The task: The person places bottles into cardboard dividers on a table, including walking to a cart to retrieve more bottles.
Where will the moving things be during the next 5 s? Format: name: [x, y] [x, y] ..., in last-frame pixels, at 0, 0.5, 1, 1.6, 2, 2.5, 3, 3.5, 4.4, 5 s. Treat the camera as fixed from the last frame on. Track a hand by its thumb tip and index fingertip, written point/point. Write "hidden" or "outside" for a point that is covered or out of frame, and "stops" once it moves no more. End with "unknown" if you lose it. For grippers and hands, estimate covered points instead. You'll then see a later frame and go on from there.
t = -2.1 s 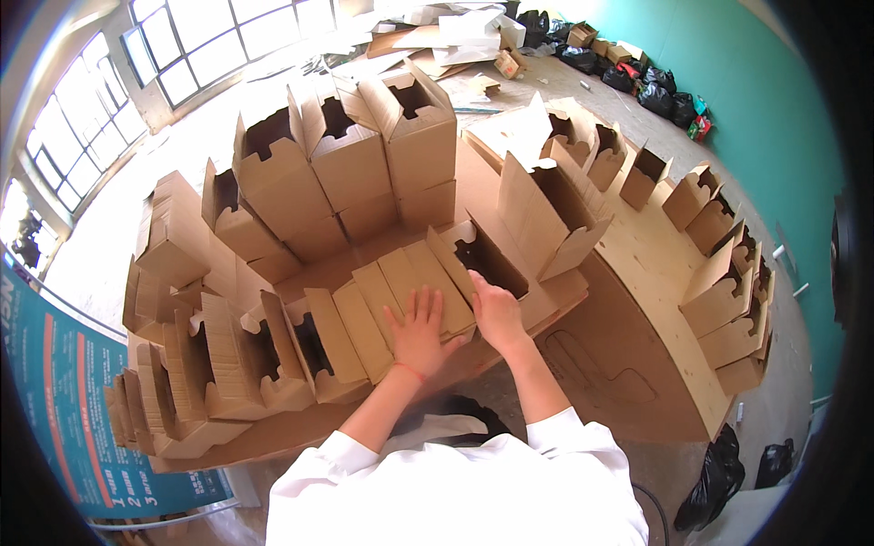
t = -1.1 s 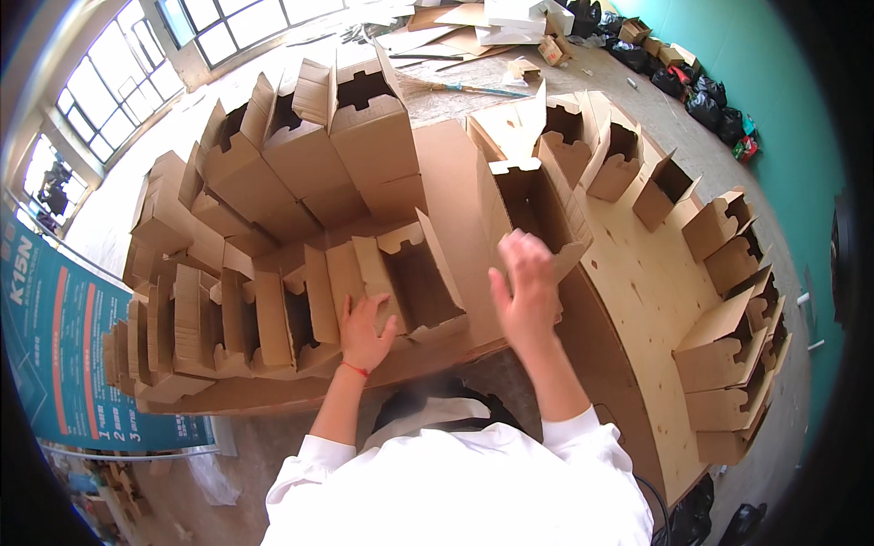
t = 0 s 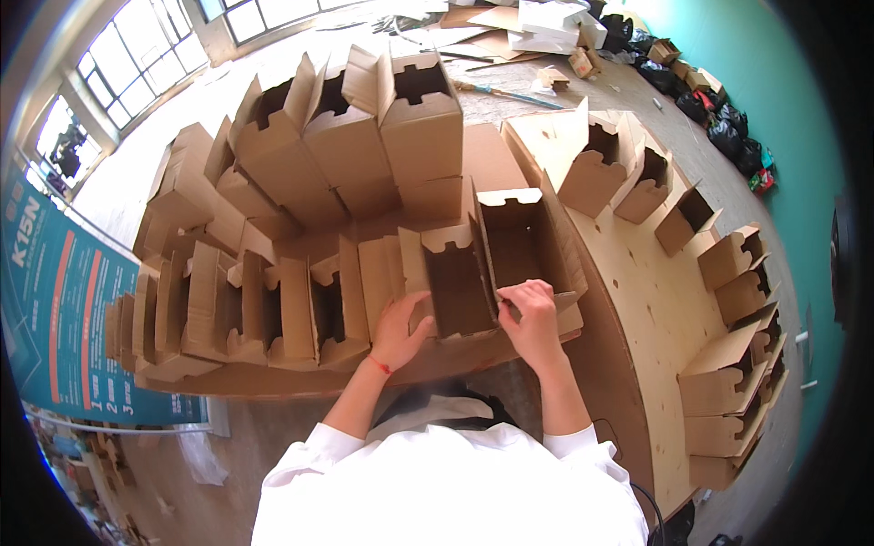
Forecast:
left hand: [430, 321]/[427, 295] [435, 324]/[423, 283] [424, 308]/[421, 273] [516, 416]/[526, 410] [525, 445]/[531, 441] outside outside outside outside outside
right hand: [505, 304]/[504, 295] [496, 308]/[498, 294] [506, 398]/[516, 389] [555, 501]/[561, 500] outside outside outside outside outside outside

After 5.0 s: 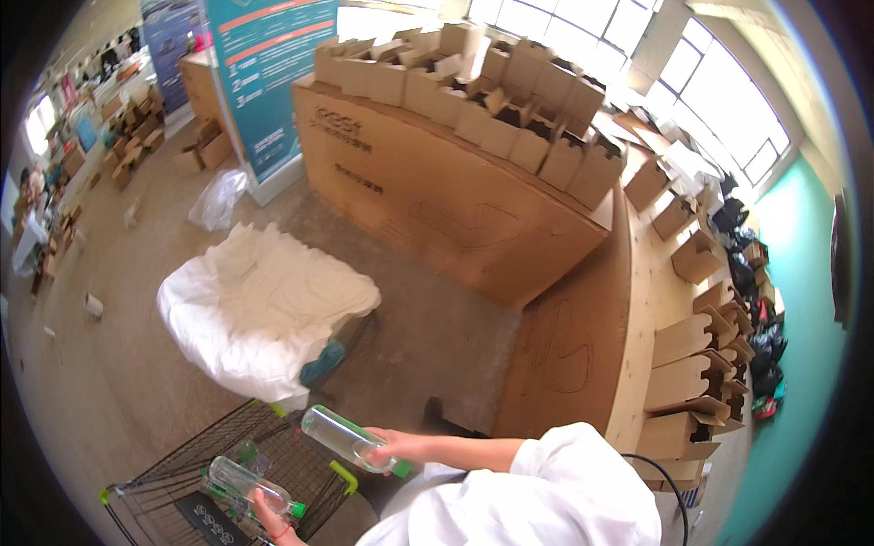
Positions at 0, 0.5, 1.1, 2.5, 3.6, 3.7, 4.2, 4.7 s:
clear bottle with green cap: [253, 489] [401, 329] [493, 226] [592, 177] [603, 150] [603, 150] hidden hidden
clear bottle with green cap: [352, 440] [440, 324] [612, 257] [652, 279] [657, 269] [662, 222] [570, 133] [557, 170]
left hand: [253, 487]/[260, 484] [408, 337]/[405, 337] [494, 232]/[494, 238] [603, 183]/[592, 172] [601, 137]/[604, 132] [573, 142]/[575, 135] [555, 164]/[560, 161] [557, 167]/[562, 164]
right hand: [372, 455]/[354, 437] [454, 333]/[435, 329] [607, 255]/[616, 262] [640, 283]/[660, 277] [658, 266]/[653, 269] [669, 222]/[660, 224] [581, 124]/[571, 131] [548, 172]/[560, 164]

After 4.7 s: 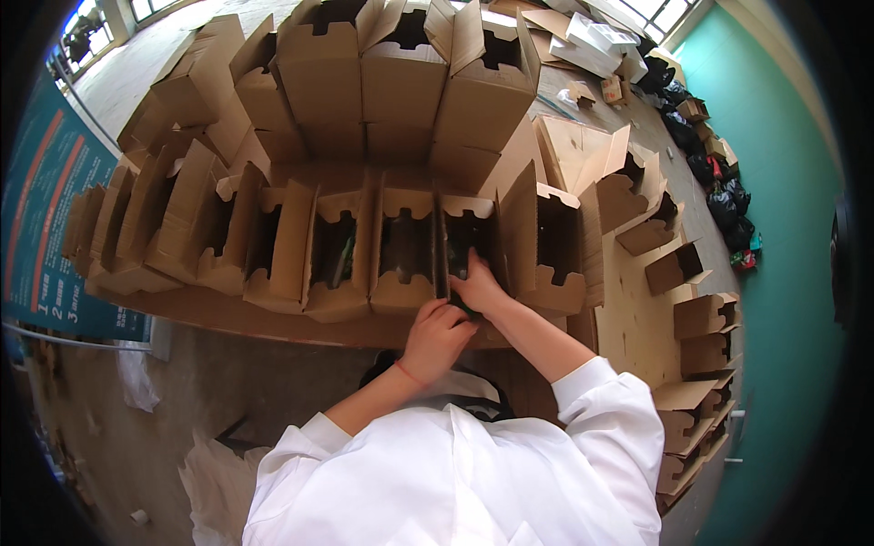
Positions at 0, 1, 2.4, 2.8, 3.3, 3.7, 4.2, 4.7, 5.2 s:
narrow open cardboard box: [471, 253] [468, 248] [463, 239] [459, 240] [459, 248] [462, 246] [462, 246] [452, 239] [526, 251]
clear bottle with green cap: hidden hidden [608, 213] [661, 239] [632, 256] [645, 259] stops
clear bottle with green cap: [464, 259] [463, 255] [463, 255] [463, 255] [463, 255] hidden hidden hidden [428, 264]
left hand: [468, 332]/[477, 328] [526, 308]/[538, 282] [505, 285]/[505, 278] [501, 283]/[504, 277] [538, 289]/[545, 271] [512, 285]/[512, 261] [443, 254]/[436, 246] [455, 246]/[449, 239] [462, 239]/[431, 206]
right hand: [451, 281]/[467, 244] [543, 275]/[540, 280] [609, 229]/[596, 202] [655, 234]/[660, 225] [621, 249]/[638, 256] [628, 269]/[632, 254] [599, 277]/[598, 257] [577, 292]/[612, 261] [486, 321]/[490, 311]

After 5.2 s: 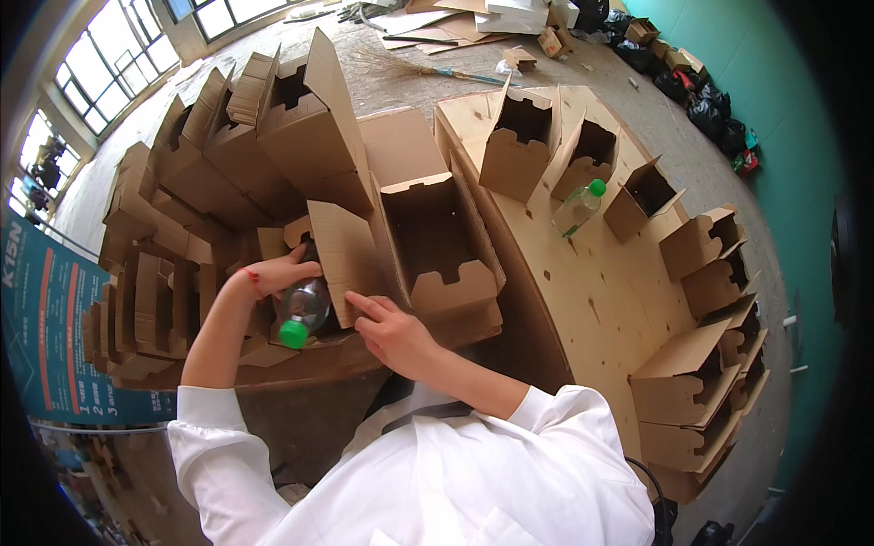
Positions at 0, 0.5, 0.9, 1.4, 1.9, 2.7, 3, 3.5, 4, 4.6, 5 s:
narrow open cardboard box: [328, 273] [337, 293] [337, 293] [337, 293] [337, 293] [337, 293] [337, 293] [334, 274] [360, 269] [371, 265] [371, 265]
clear bottle with green cap: [306, 300] [313, 285] [407, 259] [411, 285] [414, 248] stops
left hand: [322, 270]/[309, 246] [311, 250]/[341, 214] [410, 227]/[411, 192] [438, 275]/[419, 228] [428, 215]/[434, 195] [424, 214]/[420, 189] [415, 215]/[398, 189] [379, 277]/[366, 252] [408, 285]/[399, 267] [309, 321]/[304, 307] [296, 343]/[296, 342]
right hand: [366, 339]/[362, 330] [443, 275]/[455, 248] [450, 293]/[455, 279] [425, 333]/[425, 334] [442, 310]/[443, 295] [428, 300]/[429, 265] [414, 323]/[414, 286] [442, 298]/[433, 268] [440, 300]/[430, 269] [338, 364]/[314, 352] [306, 346]/[282, 324]

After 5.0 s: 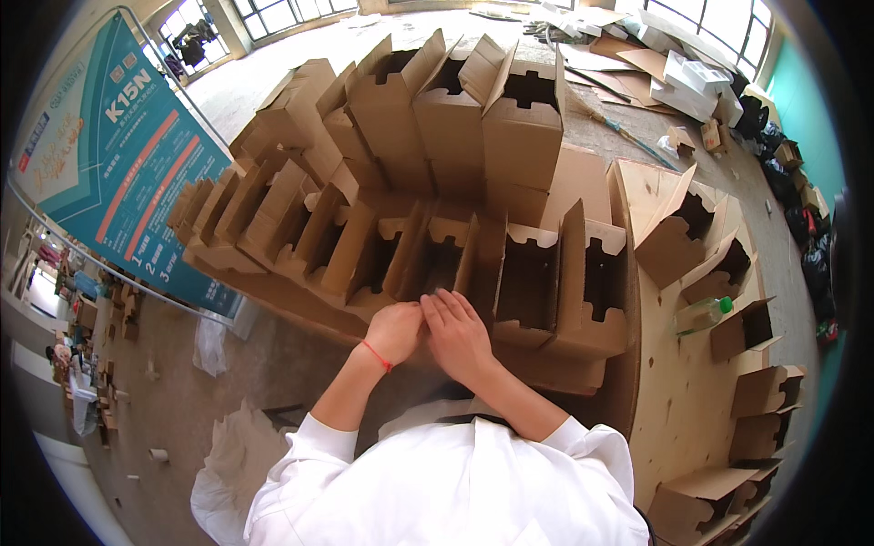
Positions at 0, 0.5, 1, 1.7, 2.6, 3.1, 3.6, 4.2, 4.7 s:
narrow open cardboard box: [527, 284] [527, 284] [527, 284] [523, 278] [518, 267] [518, 274] [521, 272] [530, 278] [530, 275]
narrow open cardboard box: [441, 262] [441, 264] [447, 272] [467, 258] [467, 258] [467, 258] [467, 258] [457, 253] [472, 273]
clear bottle with green cap: [441, 266] [442, 270] [434, 272] [534, 282] [514, 273] hidden hidden hidden hidden
left hand: [425, 320]/[424, 319] [449, 294]/[436, 260] [435, 289]/[430, 235] [519, 309]/[535, 269] [520, 293]/[511, 282] [532, 265]/[532, 235] [542, 284]/[545, 249] [488, 275]/[486, 251] [490, 299]/[481, 298]
right hand: [435, 328]/[426, 298] [444, 337]/[440, 323] [448, 336]/[444, 323] [508, 343]/[506, 338] [503, 348]/[500, 333] [523, 326]/[522, 294] [499, 331]/[537, 283] [496, 329]/[519, 284] [498, 329]/[520, 287]

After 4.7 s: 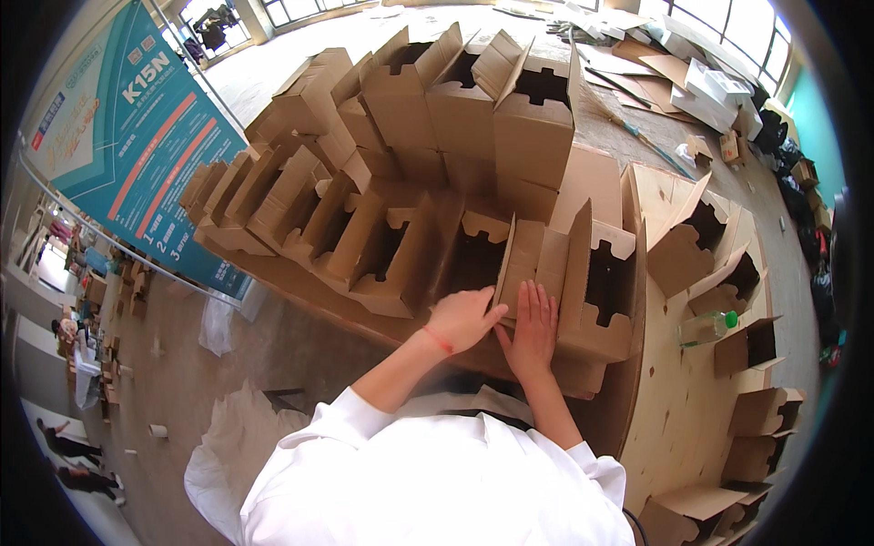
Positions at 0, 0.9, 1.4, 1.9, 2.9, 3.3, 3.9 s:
narrow open cardboard box: [475, 266] [470, 267] [470, 267] [470, 267] [472, 261] [463, 287] [467, 285]
narrow open cardboard box: [393, 259] [387, 246] [387, 250] [386, 252] [413, 235] stops
clear bottle with green cap: hidden hidden [382, 246] [365, 262] [442, 264] [442, 306] [450, 318]
left hand: [492, 294]/[483, 293] [405, 280]/[403, 264] [395, 280]/[384, 257] [392, 247]/[397, 258] [431, 254]/[438, 248] [455, 316]/[447, 277] [448, 322]/[444, 318]

